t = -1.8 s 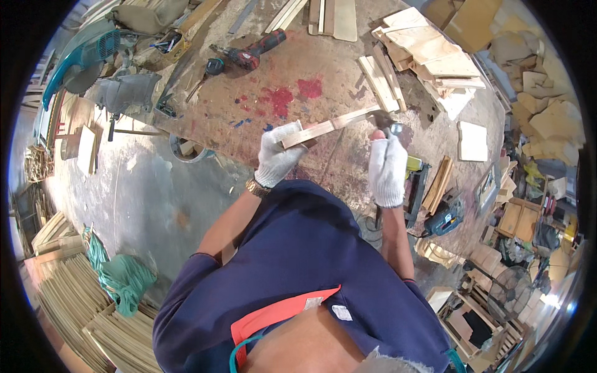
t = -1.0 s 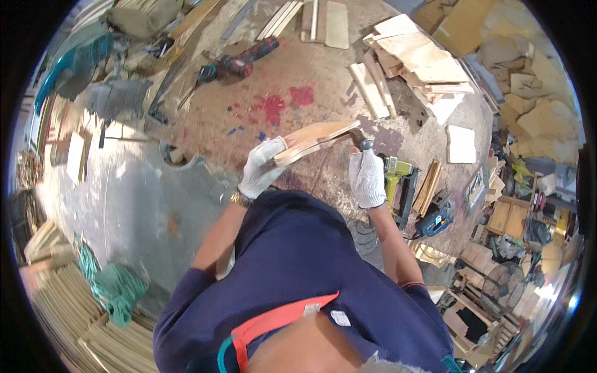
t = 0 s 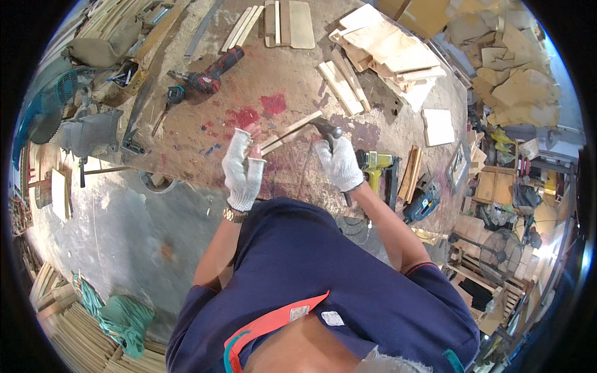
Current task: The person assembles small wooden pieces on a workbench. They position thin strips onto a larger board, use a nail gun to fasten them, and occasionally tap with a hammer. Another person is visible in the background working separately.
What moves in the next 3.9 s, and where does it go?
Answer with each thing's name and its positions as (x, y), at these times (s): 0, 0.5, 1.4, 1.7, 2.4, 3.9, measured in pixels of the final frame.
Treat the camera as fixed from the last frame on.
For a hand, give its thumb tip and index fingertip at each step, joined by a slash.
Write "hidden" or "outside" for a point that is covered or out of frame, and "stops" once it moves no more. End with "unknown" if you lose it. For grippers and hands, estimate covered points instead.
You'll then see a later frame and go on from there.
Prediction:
claw hammer: (332, 142) (349, 179) (349, 187) (342, 178) (335, 158) (310, 136)
notched wooden board with dark knot: (287, 135) (322, 187) (273, 122) (264, 132) (289, 147) (285, 141)
plain notched wooden board: (285, 129) (298, 163) (255, 91) (247, 109) (290, 140) (285, 121)
left hand: (256, 147)/(251, 127) (304, 203)/(305, 190) (224, 137)/(205, 125) (238, 159)/(226, 145) (253, 171)/(249, 153) (265, 150)/(257, 132)
right hand: (317, 140)/(315, 136) (343, 186)/(352, 186) (339, 189)/(342, 196) (332, 178)/(333, 180) (329, 156)/(326, 153) (304, 134)/(304, 135)

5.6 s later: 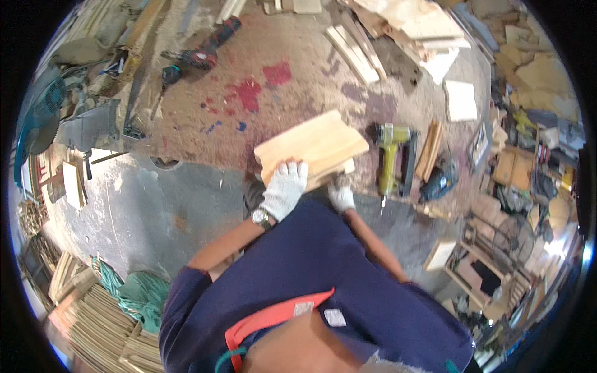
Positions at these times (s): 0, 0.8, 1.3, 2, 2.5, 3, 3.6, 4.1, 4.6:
claw hammer: (334, 183) (343, 168) (353, 153) (353, 158) (360, 155) (325, 147) (321, 148) (415, 102) (415, 105)
notched wooden board with dark knot: (325, 171) (306, 147) (321, 139) (324, 139) (322, 139) (324, 138) (324, 138) (324, 136) (320, 137)
plain notched wooden board: (312, 145) (266, 58) (272, 64) stops
left hand: (296, 178)/(298, 163) (257, 100)/(241, 101) (285, 139)/(275, 128) (294, 148)/(286, 122) (294, 148)/(287, 124) (292, 147)/(288, 119) (290, 148)/(287, 123) (286, 127)/(276, 118) (290, 122)/(279, 123)
right hand: (331, 179)/(336, 173) (349, 185)/(352, 186) (352, 167)/(347, 177) (350, 168)/(348, 175) (355, 164)/(349, 167) (325, 165)/(329, 168) (326, 164)/(333, 171) (417, 118)/(422, 115) (336, 124)/(360, 118)

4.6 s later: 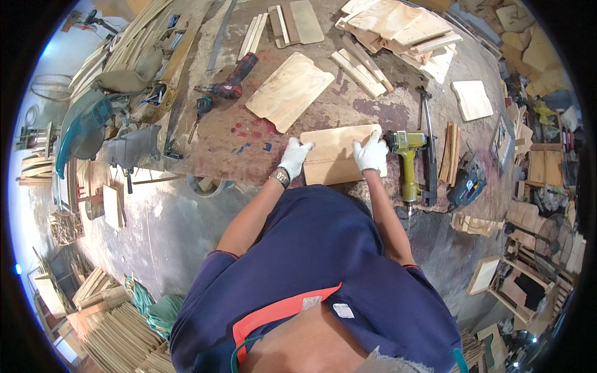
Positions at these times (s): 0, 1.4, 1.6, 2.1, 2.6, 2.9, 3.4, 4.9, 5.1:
notched wooden board with dark knot: (341, 155) (332, 149) (336, 149) (328, 141) stops
plain notched wooden board: (290, 91) (290, 91) (290, 82) (287, 73) stops
thick wooden strip: (354, 75) (354, 75) (354, 75) (354, 75) (348, 77) (323, 138) (333, 149) stops
left hand: (312, 143)/(303, 145) (278, 142)/(284, 145) (269, 119)/(274, 121) (284, 132)/(282, 127) (267, 169)/(265, 165) (280, 162)/(277, 159) (296, 158)/(294, 156) stops
right hand: (355, 141)/(377, 133) (362, 164)/(375, 152) (362, 173)/(373, 162) (368, 112)/(378, 101) (362, 103)/(367, 100) (356, 150)/(356, 139) (368, 156)/(370, 154) (364, 154)/(365, 152) (364, 154)/(365, 151)

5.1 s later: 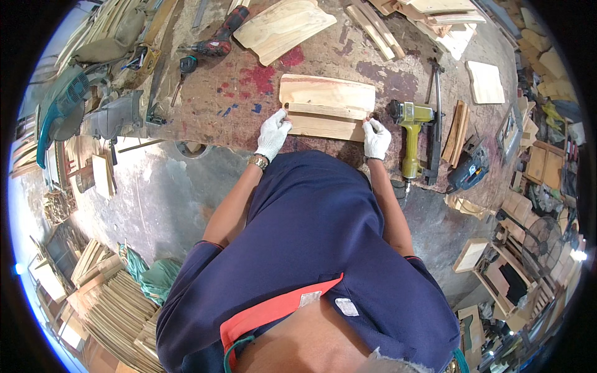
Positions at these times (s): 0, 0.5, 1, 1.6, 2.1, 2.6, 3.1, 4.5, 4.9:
olive-green nail gun: (414, 131) (414, 131) (414, 131) (414, 131) (416, 130) (421, 133) (397, 133) (374, 122) (367, 125)
left hand: (289, 123)/(289, 118) (289, 122)/(287, 121) (282, 118)/(277, 117) (298, 107)/(281, 112) (301, 107)/(289, 111) (307, 106)/(291, 113) (308, 104)/(292, 112) (303, 129)/(273, 101) (304, 126)/(273, 99)
right hand: (364, 120)/(365, 117) (364, 121)/(366, 118) (365, 126)/(369, 118) (364, 127)/(366, 118) (397, 130)/(415, 123) (409, 142)/(418, 133) (390, 147)/(389, 142) (370, 138)/(368, 126) (363, 144)/(362, 131)

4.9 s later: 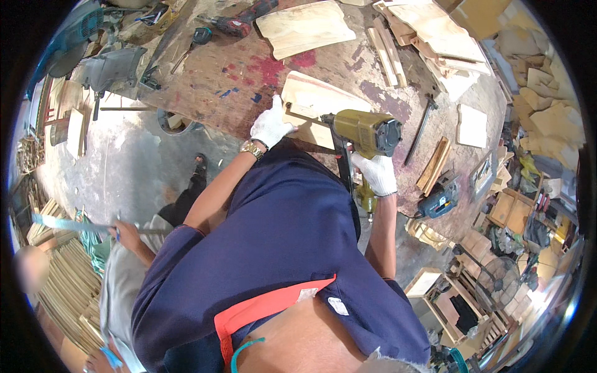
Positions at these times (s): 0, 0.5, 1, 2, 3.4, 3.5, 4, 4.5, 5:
olive-green nail gun: (362, 139) (402, 143) (395, 143) stops
thin wooden strip: outside outside outside outside (272, 45) (319, 68) (323, 150) (315, 136) (319, 142)
pair of thin wooden strips: outside outside outside outside (246, 55) (238, 68) stops
left hand: (296, 127)/(273, 94) (286, 122)/(266, 87) (292, 120)/(296, 106) (284, 0)/outside (249, 79)/(245, 64) (278, 98)/(282, 88) (295, 153)/(300, 142) (271, 132)/(268, 115) (266, 131)/(266, 123)
right hand: (353, 156)/(353, 144) (390, 148)/(395, 141) (383, 144)/(407, 138) (343, 143)/(365, 130) (356, 135)/(373, 125) (358, 134)/(368, 125) (351, 158)/(350, 156) (341, 150)/(351, 137) (344, 153)/(347, 145)

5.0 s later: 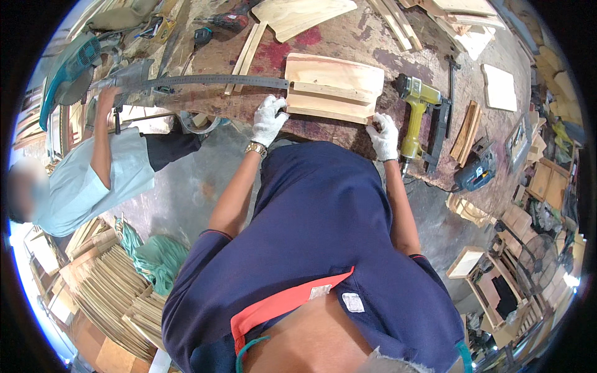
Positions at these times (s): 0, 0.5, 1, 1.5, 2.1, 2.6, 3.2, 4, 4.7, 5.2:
olive-green nail gun: (419, 110) (419, 110) (419, 110) (419, 110) (419, 110) (422, 106) (402, 141) (385, 134) (379, 137) (380, 137)
left hand: (286, 115)/(285, 106) (288, 113)/(284, 104) (289, 107)/(281, 109) (295, 106)/(280, 106) (296, 107)/(292, 105) (297, 108)/(292, 107) (297, 110)/(290, 110) (301, 108)/(289, 108) (292, 115)/(291, 101) (297, 113)/(293, 100)
right hand: (369, 127)/(371, 118) (368, 126)/(372, 117) (367, 120)/(373, 117) (367, 121)/(371, 121) (366, 121)/(369, 119) (407, 115)/(438, 106) (398, 156)/(399, 147) (382, 150)/(382, 136) stops

